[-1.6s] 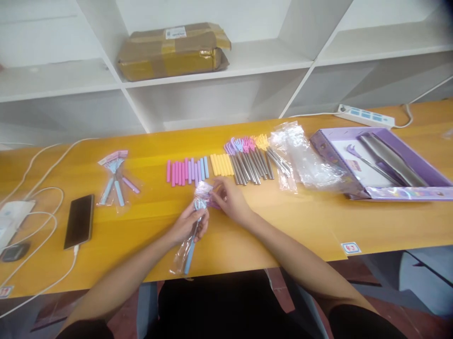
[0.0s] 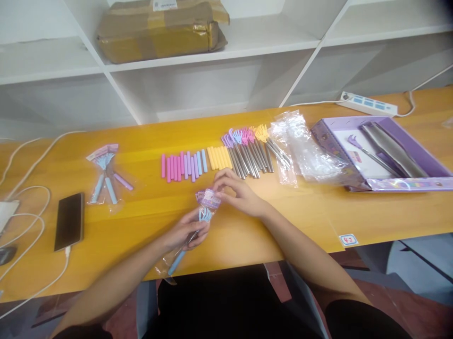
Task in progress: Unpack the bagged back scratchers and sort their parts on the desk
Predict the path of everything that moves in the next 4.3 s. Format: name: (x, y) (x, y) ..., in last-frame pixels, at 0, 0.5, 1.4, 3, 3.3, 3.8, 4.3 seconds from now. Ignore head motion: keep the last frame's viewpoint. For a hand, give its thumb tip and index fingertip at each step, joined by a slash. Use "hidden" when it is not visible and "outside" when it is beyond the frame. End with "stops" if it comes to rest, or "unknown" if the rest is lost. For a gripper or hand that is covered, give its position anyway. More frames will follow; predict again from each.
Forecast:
blue claw back scratcher with metal shaft: (192, 236) (188, 235) (222, 200) (250, 233) stops
light blue handle sleeve: (176, 263) (175, 260) (208, 224) (248, 205) (231, 211) (223, 215) (222, 215)
clear plastic bag: (184, 242) (180, 244) (228, 182) (353, 101) (311, 129) (303, 146) (303, 148)
pink paper label: (211, 199) (230, 172) (214, 194) stops
left hand: (207, 222)/(208, 220) (202, 216)/(200, 222) (211, 238)/(212, 239) (251, 233)/(249, 234) (254, 236)/(251, 236) (254, 233)/(251, 232) (253, 233)/(249, 231)
right hand: (216, 194)/(214, 193) (232, 167)/(231, 173) (243, 144)/(245, 153) (342, 90)/(344, 89) (313, 108)/(312, 104) (278, 166)/(288, 142) (286, 159)/(284, 154)

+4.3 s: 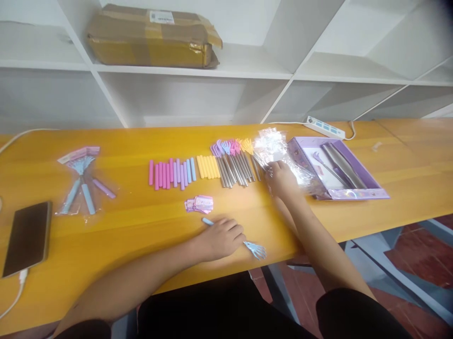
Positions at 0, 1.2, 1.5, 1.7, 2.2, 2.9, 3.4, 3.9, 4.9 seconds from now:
blue claw back scratcher with metal shaft: (236, 239) (235, 238) (235, 237) (235, 237) (229, 199) (227, 239) (235, 270) (240, 275) (242, 252)
light blue handle sleeve: (211, 224) (210, 223) (210, 222) (210, 221) (213, 211) (205, 239) (206, 265) (208, 270) (202, 258)
left hand: (240, 240)/(237, 239) (240, 239)/(236, 239) (240, 239)/(235, 239) (240, 239)/(236, 239) (229, 206)/(222, 207) (206, 239)/(197, 242) (209, 269)/(196, 268) (210, 276)/(195, 275) (204, 263)/(187, 266)
right hand: (267, 171)/(266, 166) (293, 142)/(297, 136) (268, 151)/(275, 139) (268, 154)/(271, 145) (267, 175)/(259, 165) (218, 236)/(225, 250) (231, 262)/(240, 283) (236, 274)/(242, 299) (272, 243)/(242, 243)

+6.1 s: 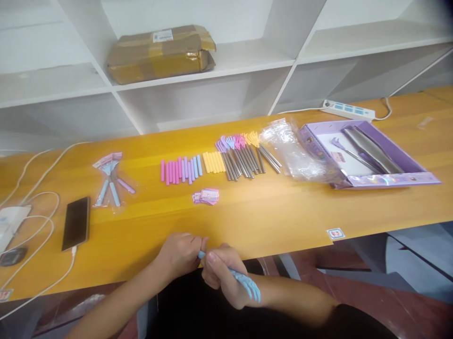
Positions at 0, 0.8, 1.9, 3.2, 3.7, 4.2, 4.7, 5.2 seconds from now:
blue claw back scratcher with metal shaft: (221, 266) (253, 228) (235, 161) (241, 162) stops
blue claw back scratcher with metal shaft: (111, 181) (111, 181) (111, 181) (111, 181) (111, 183) (145, 203) (190, 231) (190, 232)
light blue handle sleeve: (201, 254) (207, 247) (211, 214) (203, 167) stops
light blue handle sleeve: (115, 194) (115, 194) (115, 194) (115, 194) (117, 200) (142, 222) (175, 253) (172, 253)
clear plastic bag: (113, 187) (113, 187) (113, 187) (113, 187) (114, 189) (143, 211) (182, 241) (182, 241)
pink paper label: hidden hidden hidden hidden (105, 164) (150, 177) (206, 193) (211, 196)
left hand: (203, 239)/(197, 252) (224, 250)/(220, 255) (201, 203)/(207, 211) (188, 195)/(192, 196) (118, 182)/(100, 179) unknown
right hand: (209, 257)/(222, 277) (251, 208)/(234, 234) (224, 175)/(225, 177) (208, 176)/(206, 175) (225, 186)/(219, 187) (219, 185)/(216, 176) (209, 197)/(207, 193) (219, 192)/(221, 191)

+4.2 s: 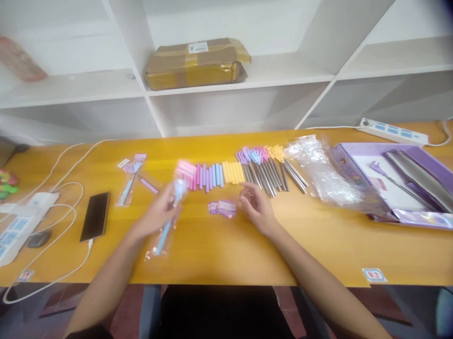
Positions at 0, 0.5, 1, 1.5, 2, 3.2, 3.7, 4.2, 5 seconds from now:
blue claw back scratcher with metal shaft: (162, 204) (206, 241) (205, 241) (204, 241) (200, 242) (226, 227) (230, 237) (226, 224) (239, 247)
light blue handle sleeve: (156, 223) (189, 262) (185, 261) (184, 259) (181, 257) (213, 237) (216, 244) (215, 235) (221, 243)
clear plastic bag: (159, 212) (197, 251) (196, 250) (195, 250) (194, 249) (256, 190) (436, 89) (333, 164) hidden
pink paper label: (170, 179) (224, 203) (229, 207) (230, 209) (231, 212) (228, 207) stops
right hand: (241, 197)/(239, 187) (230, 208)/(228, 204) (239, 205)/(242, 204) (246, 201)/(238, 205) (238, 204)/(236, 208) (262, 187)/(248, 193) (396, 119)/(349, 126) (338, 140)/(332, 139) (222, 237)/(234, 256)

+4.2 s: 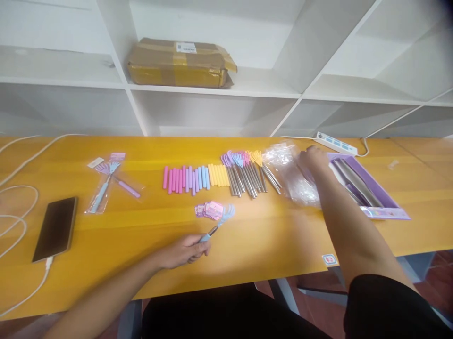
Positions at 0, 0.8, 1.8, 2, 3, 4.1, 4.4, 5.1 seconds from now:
blue claw back scratcher with metal shaft: (215, 228) (225, 248) (316, 189) (265, 161) (258, 182) stops
blue claw back scratcher with metal shaft: (108, 180) (108, 180) (108, 180) (108, 180) (108, 180) (109, 181) (101, 184) (198, 237)
light blue handle sleeve: (204, 239) (207, 246) (186, 218) (191, 217) (198, 213) (210, 178) stops
light blue handle sleeve: (99, 198) (99, 198) (99, 198) (99, 198) (99, 198) (97, 202) (119, 217) (183, 262)
clear plastic bag: (104, 187) (104, 187) (104, 187) (104, 187) (104, 187) (106, 187) (101, 184) (191, 246)
pink paper label: (118, 156) (118, 156) (118, 156) (118, 156) (118, 156) (118, 160) (102, 165) (218, 203)
left hand: (209, 243)/(205, 255) (206, 247)/(201, 251) (186, 222)/(180, 229) (194, 217)/(188, 225) (200, 233)/(204, 207) (119, 188)/(105, 180) (108, 189)/(103, 182) (208, 234)/(208, 216)
right hand: (304, 150)/(300, 149) (212, 241)/(222, 259) (300, 187)/(298, 198) (265, 162)/(272, 168) (197, 201)/(201, 204) (233, 196)/(229, 198) (233, 196)/(229, 198) (213, 207)/(213, 206)

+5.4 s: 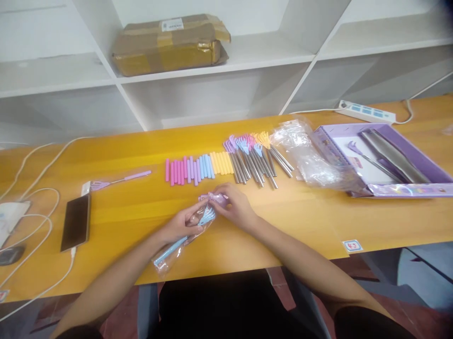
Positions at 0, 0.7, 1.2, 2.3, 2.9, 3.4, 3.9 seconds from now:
blue claw back scratcher with metal shaft: (191, 231) (190, 230) (189, 233) (209, 212) (210, 222) (208, 213) (206, 209)
light blue handle sleeve: (170, 251) (168, 250) (167, 250) (192, 229) (196, 232) (195, 223) (194, 221)
clear plastic bag: (183, 240) (181, 239) (180, 242) (204, 207) (374, 78) (321, 106) (304, 150)
left hand: (204, 229)/(204, 199) (203, 229)/(204, 203) (202, 233)/(207, 206) (204, 241)/(206, 241) (198, 243)/(201, 247) (195, 238)/(198, 238) (193, 237)/(196, 235)
right hand: (211, 201)/(214, 195) (225, 188)/(223, 190) (221, 197)/(220, 199) (218, 189)/(215, 190) (391, 66)/(358, 97) (316, 92)/(320, 107) (282, 144)/(298, 127)

